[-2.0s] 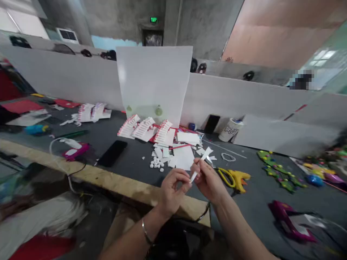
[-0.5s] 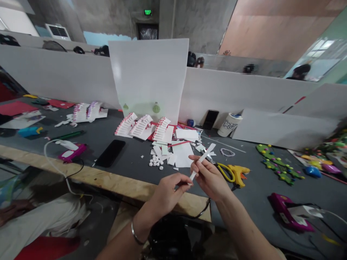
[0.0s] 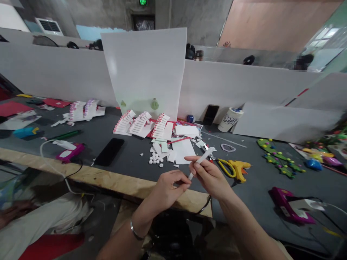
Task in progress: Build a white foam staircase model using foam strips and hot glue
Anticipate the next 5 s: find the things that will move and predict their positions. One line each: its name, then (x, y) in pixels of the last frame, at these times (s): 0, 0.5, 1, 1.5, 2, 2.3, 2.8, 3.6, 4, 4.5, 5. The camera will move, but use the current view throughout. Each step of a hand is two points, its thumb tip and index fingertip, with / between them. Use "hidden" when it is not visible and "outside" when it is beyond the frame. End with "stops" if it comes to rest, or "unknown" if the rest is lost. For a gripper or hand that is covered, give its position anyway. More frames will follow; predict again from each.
white foam strip: (199, 162) (201, 159) (199, 159) (197, 158) (197, 154) (198, 155) (183, 160) (187, 162) (188, 162) (186, 162) (187, 165)
left hand: (188, 185)/(192, 188) (190, 186)/(193, 185) (190, 184)/(190, 186) (189, 183)/(189, 181) (185, 159)/(182, 159) (186, 159)/(183, 160) (179, 156)/(177, 156) (187, 163)/(184, 163) (187, 163)/(183, 162) (188, 164)/(183, 162) (190, 167)/(186, 166)
right hand: (193, 164)/(184, 160) (196, 161)/(187, 157) (194, 163)/(184, 160) (192, 162)/(185, 159) (190, 158)/(189, 152) (189, 157)/(189, 154) (184, 161)/(185, 165) (188, 163)/(187, 165) (189, 164)/(187, 166) (188, 164)/(185, 165) (189, 166)/(188, 167)

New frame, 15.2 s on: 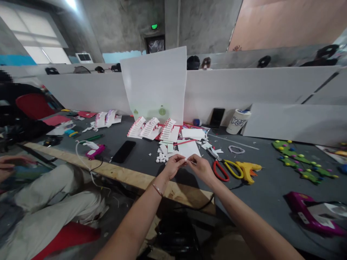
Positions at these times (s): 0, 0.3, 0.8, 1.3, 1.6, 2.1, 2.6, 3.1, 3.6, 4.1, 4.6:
left hand: (187, 161)/(184, 160) (187, 161)/(184, 159) (186, 161)/(185, 161) (189, 164)/(188, 162) (188, 162)/(186, 161) (190, 165)/(188, 161) (187, 160)/(187, 160) (191, 168)/(193, 165) (190, 164)/(192, 164) (189, 164)/(191, 164) (188, 160)/(189, 160)
right hand: (187, 161)/(188, 163) (187, 161)/(186, 162) (187, 162)/(188, 163) (189, 162)/(187, 163) (188, 162)/(187, 163) (188, 162)/(188, 163) (185, 160)/(186, 163) (188, 167)/(193, 170) (188, 163)/(192, 167) (190, 163)/(192, 163) (187, 159)/(188, 162)

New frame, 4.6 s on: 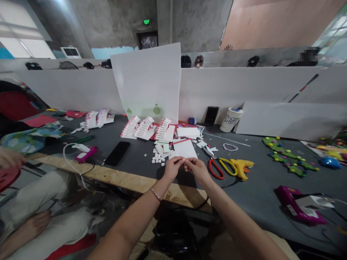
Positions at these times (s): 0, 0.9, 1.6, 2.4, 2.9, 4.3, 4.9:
white foam strip: (185, 160) (186, 162) (186, 160) (192, 173) (191, 170) (186, 163) (186, 163)
left hand: (184, 160)/(185, 160) (186, 163)/(187, 162) (186, 161)/(187, 160) (191, 172)/(192, 173) (189, 169)/(190, 168) (187, 164)/(186, 163) (185, 165)/(187, 164)
right hand: (184, 159)/(184, 162) (185, 163)/(187, 161) (184, 162)/(186, 163) (212, 159)/(210, 160) (212, 161)/(210, 159) (188, 163)/(189, 166) (188, 161)/(190, 165)

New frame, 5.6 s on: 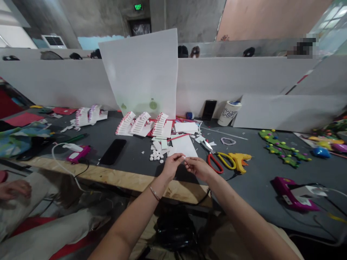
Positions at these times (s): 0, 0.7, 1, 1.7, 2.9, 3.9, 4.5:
white foam strip: (184, 157) (183, 156) (184, 161) (180, 161) (188, 174) (188, 171) (183, 165)
left hand: (185, 158)/(185, 158) (184, 157)/(183, 157) (185, 163)/(187, 160) (181, 162)/(181, 162) (190, 174)/(190, 174) (187, 172)/(188, 171) (184, 166)/(184, 166)
right hand: (183, 158)/(184, 162) (183, 157)/(184, 160) (185, 162)/(185, 164) (179, 162)/(183, 166) (194, 161)/(193, 158) (191, 161)/(189, 162) (184, 165)/(185, 167)

